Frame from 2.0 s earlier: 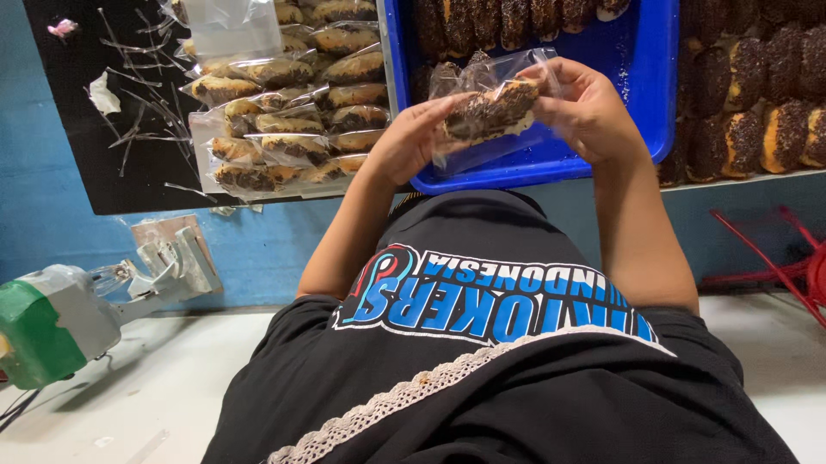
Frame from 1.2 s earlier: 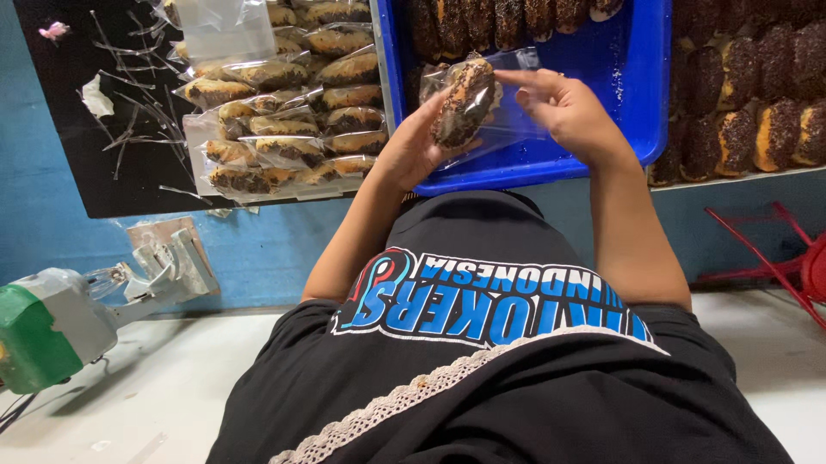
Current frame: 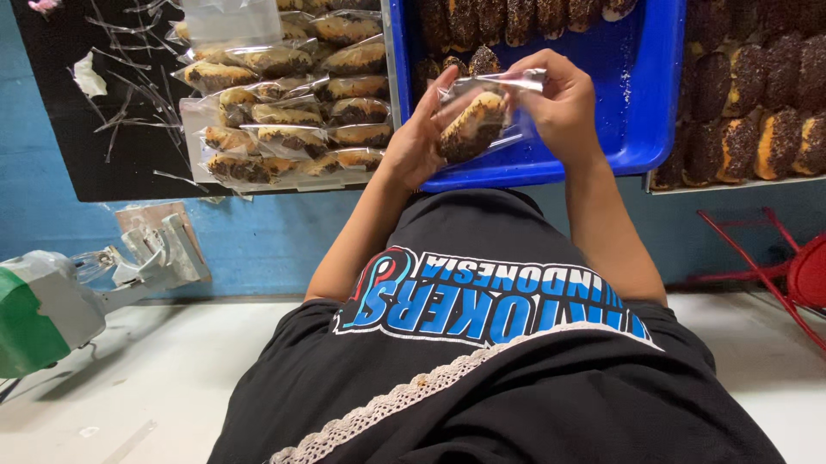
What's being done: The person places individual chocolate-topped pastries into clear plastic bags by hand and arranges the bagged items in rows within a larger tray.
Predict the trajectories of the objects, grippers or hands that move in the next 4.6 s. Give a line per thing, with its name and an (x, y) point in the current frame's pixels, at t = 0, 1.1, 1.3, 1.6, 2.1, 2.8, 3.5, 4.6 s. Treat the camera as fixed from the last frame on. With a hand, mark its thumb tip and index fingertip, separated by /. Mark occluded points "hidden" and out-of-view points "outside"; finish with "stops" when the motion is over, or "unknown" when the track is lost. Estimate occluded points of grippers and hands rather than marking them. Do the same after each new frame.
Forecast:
chocolate-topped pastry in clear bag: (471, 126) (480, 111) (475, 118) (465, 123) (482, 148) (537, 112) (526, 122) (492, 145)
left hand: (435, 89)/(454, 68) (457, 107)/(479, 76) (468, 127)/(486, 91) (455, 128)/(477, 104) (455, 143)/(492, 140) (483, 112)/(477, 98) (470, 95)/(470, 100) (477, 110)/(485, 74)
right hand: (507, 86)/(508, 80) (528, 102)/(518, 91) (514, 99)/(504, 88) (557, 68)/(556, 59) (514, 125)/(522, 115) (573, 64)/(591, 74) (620, 80)/(582, 73) (484, 79)/(489, 69)

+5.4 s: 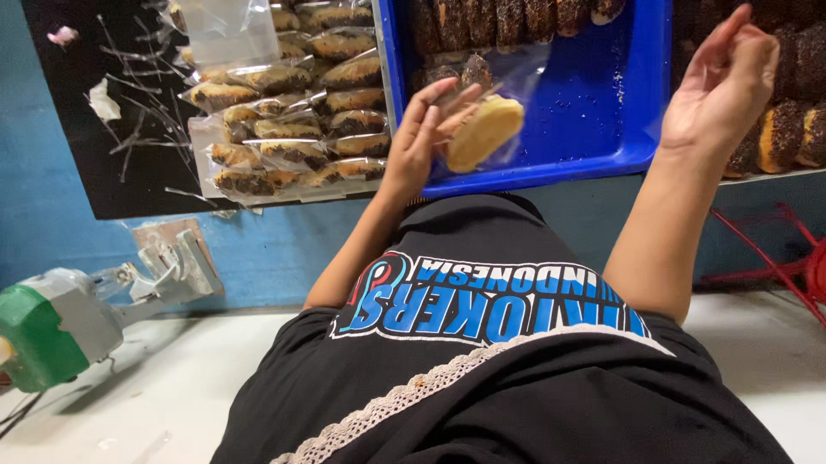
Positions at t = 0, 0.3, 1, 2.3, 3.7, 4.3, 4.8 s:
chocolate-topped pastry in clear bag: (484, 131) (453, 136) (419, 144) (400, 141) (483, 163) (376, 173) (268, 166)
left hand: (438, 108)/(453, 81) (404, 117)/(419, 100) (387, 130)/(386, 129) (357, 145)/(369, 144) (498, 167)/(482, 124) (363, 179)/(359, 162) (180, 190)/(198, 186)
right hand: (743, 34)/(739, 46) (504, 85)/(496, 85) (433, 103)/(446, 102) (442, 102)/(420, 114) (495, 181)/(479, 152) (386, 207)/(376, 157) (271, 191)/(262, 158)

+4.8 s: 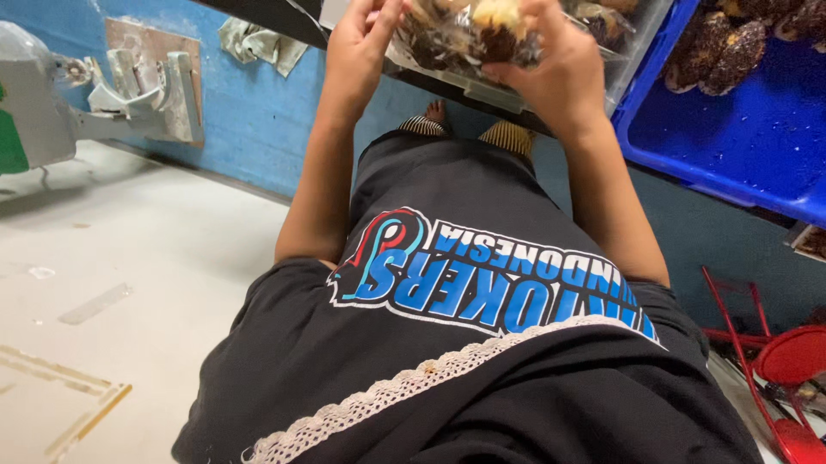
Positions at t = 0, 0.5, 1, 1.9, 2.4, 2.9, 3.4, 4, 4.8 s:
chocolate-topped pastry in clear bag: (494, 31) (493, 33) (496, 38) (450, 34) (467, 37) (484, 40) stops
left hand: (397, 2)/(406, 10) (424, 49)/(428, 16) (441, 28)/(442, 30) outside/(447, 19) (421, 59)/(425, 40) outside outside outside outside
right hand: (487, 67)/(526, 17) (496, 50)/(516, 20) (522, 38)/(520, 33) (376, 44)/(404, 13) (386, 44)/outside outside outside (705, 75)/(699, 87) (701, 50)/(756, 25)

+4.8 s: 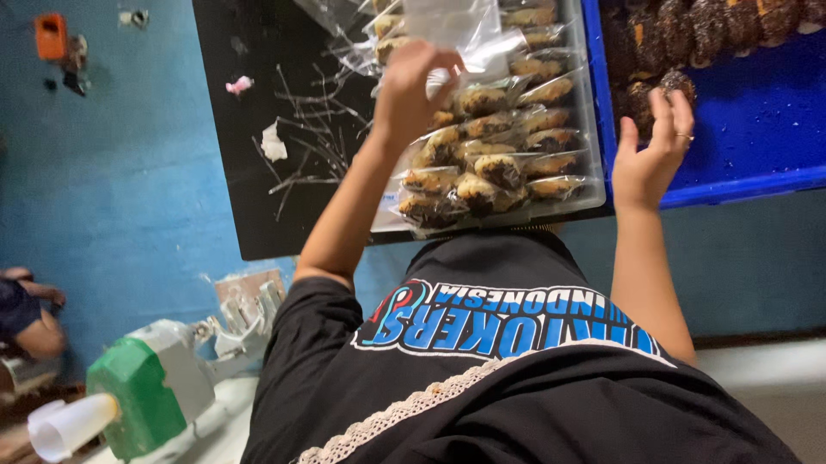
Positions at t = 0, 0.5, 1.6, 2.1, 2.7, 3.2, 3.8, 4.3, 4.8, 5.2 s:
clear plastic bag: (462, 36) (556, 137) (811, 140) (762, 182) (790, 133) (783, 139) (820, 90) (760, 144) (742, 143) (734, 149)
left hand: (451, 69)/(459, 68) (514, 142)/(520, 123) (777, 149)/(783, 124) (762, 149)/(760, 145) (787, 116)/(777, 114) (802, 97)/(804, 96) outside/(735, 75) (746, 132)/(686, 95) (687, 133)/(683, 116) (650, 135)/(646, 129)
right hand: (631, 120)/(654, 93) (674, 169)/(551, 153) outside (824, 170)/(825, 157) (799, 137)/(808, 138) (756, 149)/(784, 150) (771, 156)/(777, 108) (736, 187)/(728, 170) (723, 203)/(709, 165) (755, 188)/(725, 172)

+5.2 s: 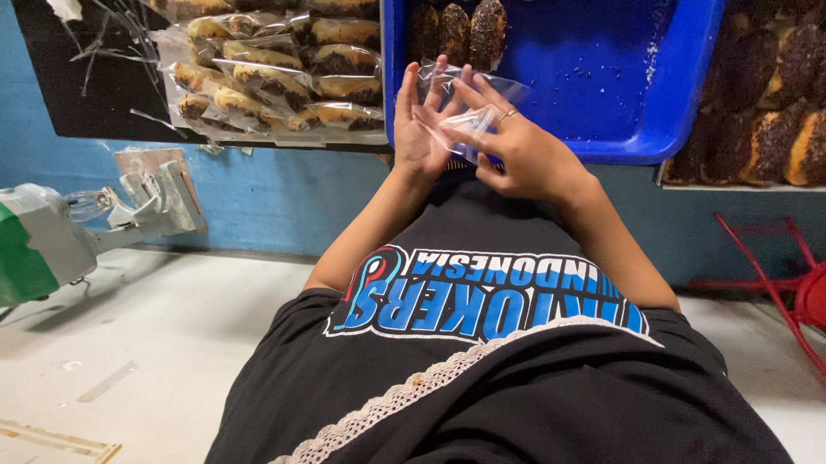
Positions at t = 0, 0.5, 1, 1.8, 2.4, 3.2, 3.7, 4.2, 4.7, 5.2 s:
clear plastic bag: (467, 110) (402, 81) (408, 87) (393, 65) (393, 64) (396, 51) (413, 57) (440, 58) (459, 57) (472, 35)
oval pastry with chocolate sprinkles: (488, 34) (488, 34) (488, 34) (492, 37) (515, 27) (563, 8) (514, 55) (477, 53) (462, 58) (478, 41)
left hand: (410, 75)/(414, 67) (347, 65)/(357, 63) (372, 71)/(386, 72) (341, 59)/(356, 56) (340, 57)/(353, 53) (335, 42)/(349, 38) (350, 39)/(369, 34) (353, 36)/(371, 31) (383, 36)/outside (448, 39)/outside
right hand: (480, 156)/(441, 133) (499, 77)/(494, 80) (438, 93)/(435, 69) (484, 80)/(532, 24) (515, 62)/(547, 24) (586, 39)/(620, 21) (540, 90)/(579, 65) (509, 84)/(537, 58) (493, 83)/(513, 53) (515, 69)/(542, 43)

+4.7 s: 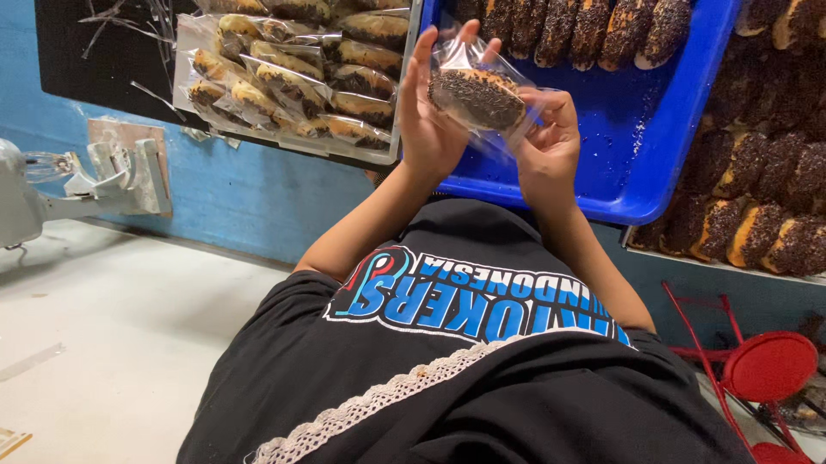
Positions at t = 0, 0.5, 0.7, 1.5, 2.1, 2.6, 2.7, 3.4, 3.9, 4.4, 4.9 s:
clear plastic bag: (478, 97) (491, 80) (494, 76) (494, 75) (513, 114) (499, 137) (496, 138) (479, 131) (473, 134) (485, 127) (552, 97)
oval pastry with chocolate sprinkles: (478, 98) (494, 86) (498, 85) (492, 81) (507, 112) (488, 135) (483, 138) (467, 140) (467, 154) (482, 157) (541, 131)
left hand: (413, 64)/(433, 31) (470, 79)/(482, 47) (490, 101)/(478, 47) (475, 100)/(469, 65) (463, 116)/(497, 100) (471, 95)/(511, 101) (471, 92)/(512, 99) (455, 127)/(504, 102) (459, 123)/(531, 123) (473, 117)/(526, 149) (494, 117)/(498, 100)
right hand: (503, 125)/(525, 103) (523, 117)/(550, 100) (544, 106)/(549, 96) (544, 101)/(539, 71) (538, 116)/(546, 89) (524, 132)/(515, 105) (543, 133)/(512, 111) (578, 103)/(584, 75) (545, 105)/(591, 75) (532, 119)/(569, 86) (600, 103)/(647, 84)

